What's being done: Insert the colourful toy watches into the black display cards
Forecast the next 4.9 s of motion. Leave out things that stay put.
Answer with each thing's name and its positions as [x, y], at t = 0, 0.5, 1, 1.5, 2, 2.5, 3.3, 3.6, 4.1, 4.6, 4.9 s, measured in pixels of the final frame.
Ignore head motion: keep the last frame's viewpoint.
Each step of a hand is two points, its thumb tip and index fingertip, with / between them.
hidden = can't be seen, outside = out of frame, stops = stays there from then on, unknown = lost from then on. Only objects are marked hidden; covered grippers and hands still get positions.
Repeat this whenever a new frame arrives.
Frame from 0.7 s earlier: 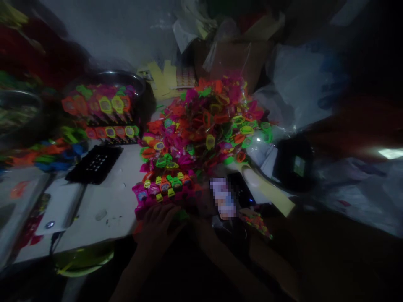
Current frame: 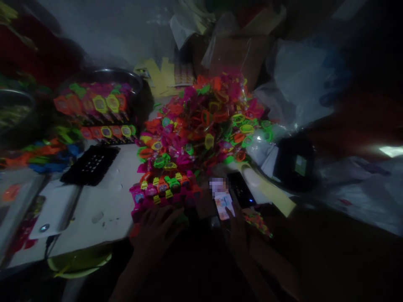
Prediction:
orange toy watch: hidden hidden hidden hidden hidden hidden [217, 212] [205, 216] [195, 216] [192, 214] [190, 213]
left hand: [178, 222]/[182, 209] [179, 221]/[182, 209] [179, 222]/[182, 209] [178, 221]/[182, 209] [178, 221]/[182, 209] [178, 221]/[182, 208] [177, 223]/[180, 211] [175, 225]/[180, 212] [175, 226]/[180, 213] [178, 225]/[181, 212] [196, 235]/[201, 223]
right hand: [222, 222]/[225, 208] [226, 226]/[226, 217] [226, 220]/[226, 207] [222, 210]/[220, 199] [213, 167]/[209, 162] [216, 162]/[213, 152] [202, 214]/[202, 214] [190, 214]/[189, 205] [183, 214]/[183, 207] unknown

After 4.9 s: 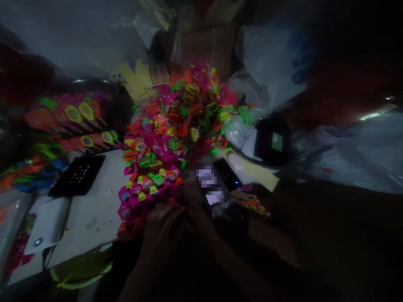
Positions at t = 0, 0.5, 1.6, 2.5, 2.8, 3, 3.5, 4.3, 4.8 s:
green toy watch: hidden hidden hidden hidden hidden hidden [181, 163] [203, 201] [186, 209]
left hand: [180, 221]/[183, 210] [209, 206]/[205, 198] [217, 206]/[213, 197] [169, 209]/[165, 187] [169, 211]/[164, 187] [169, 210]/[163, 187] [164, 214]/[163, 192] [166, 231]/[173, 214] [166, 212]/[168, 199]
right hand: [187, 216]/[180, 205] [228, 200]/[226, 194] [229, 200]/[225, 194] [206, 185]/[203, 178] [178, 177]/[174, 167] [177, 173]/[173, 169] [189, 180]/[181, 175] [190, 209]/[192, 212] [179, 215]/[179, 214]

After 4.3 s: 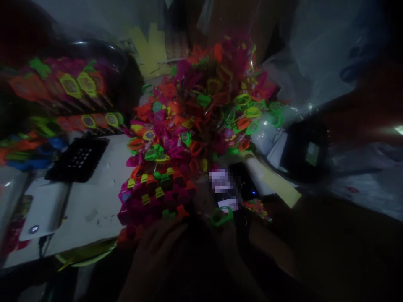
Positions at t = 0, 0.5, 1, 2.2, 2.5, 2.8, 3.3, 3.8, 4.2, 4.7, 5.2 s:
black display card filled with watches: [154, 201] [154, 201] [154, 201] [154, 201] [154, 201] [154, 201] [154, 201] [154, 201] [153, 201] [143, 201] [137, 201]
green toy watch: [222, 216] [197, 217] [191, 209] [189, 213] [189, 213] [189, 213] [189, 213] [189, 213] [189, 213] [173, 221] [166, 222]
green toy watch: hidden hidden hidden hidden hidden hidden [214, 154] [214, 192] [206, 202] [203, 201] [196, 209]
left hand: [175, 244]/[185, 226] [176, 221]/[180, 207] [177, 220]/[179, 207] [182, 218]/[184, 203] [182, 218]/[183, 203] [182, 218]/[183, 203] [183, 218]/[183, 203] [182, 219]/[184, 203] [192, 215]/[184, 204] [178, 219]/[172, 208] [169, 226]/[167, 211]
right hand: [202, 218]/[203, 220] [186, 220]/[187, 217] [182, 216]/[184, 206] [227, 202]/[222, 195] [225, 188]/[221, 182] [220, 163]/[210, 155] [218, 159]/[217, 155] [205, 200]/[212, 187] [198, 210]/[206, 198] [197, 207]/[201, 197] [184, 215]/[184, 211]

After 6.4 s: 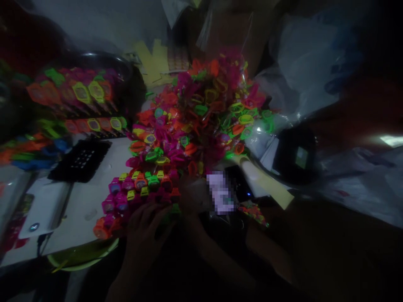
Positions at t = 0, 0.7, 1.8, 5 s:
black display card filled with watches: [138, 201] [137, 200] [140, 198] [36, 55]
green toy watch: [176, 209] [175, 209] [177, 197] hidden
orange toy watch: hidden [197, 168] [188, 214] hidden
left hand: [168, 219]/[169, 208] [174, 214]/[167, 211] [169, 210]/[172, 196] [68, 161]/[59, 151]
right hand: [170, 207]/[168, 203] [197, 184]/[195, 169] [181, 212]/[183, 204] unknown

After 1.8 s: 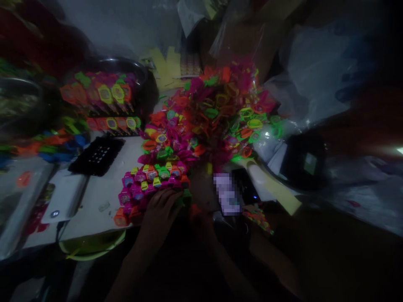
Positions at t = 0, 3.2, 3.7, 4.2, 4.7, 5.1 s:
black display card filled with watches: [151, 192] [74, 59] stops
empty black display card: hidden [78, 160] [87, 160] [162, 209] [164, 204] [166, 203]
left hand: [178, 205]/[181, 192] [89, 154]/[80, 145] [98, 161]/[90, 156] [162, 225]/[171, 209] [161, 222]/[170, 205] [171, 220]/[174, 202]

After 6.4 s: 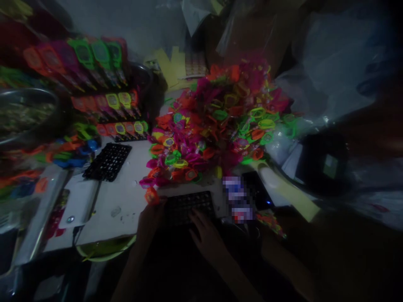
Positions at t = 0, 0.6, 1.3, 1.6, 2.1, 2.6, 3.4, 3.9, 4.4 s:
orange toy watch: [152, 196] [159, 206] [158, 207] [158, 201] [159, 200] [165, 193] [169, 189] [169, 194] [170, 196]
orange toy watch: [190, 174] [190, 174] [190, 174] [190, 174] [190, 174] [187, 177] [188, 184] [185, 186] [187, 193]
left hand: [162, 202]/[163, 201] [161, 211]/[161, 213] [162, 216]/[164, 209] [159, 214]/[163, 208] [160, 214]/[163, 207] [164, 204]/[167, 197] [169, 202]/[170, 195] [170, 204]/[171, 201] [170, 207]/[170, 201]
right hand: [193, 230]/[187, 215] [193, 228]/[187, 216] [232, 210]/[235, 198] [228, 213]/[228, 202] [198, 189]/[200, 177] [190, 186]/[193, 172] [189, 187]/[190, 177] [183, 195]/[185, 193] [180, 200]/[178, 196]

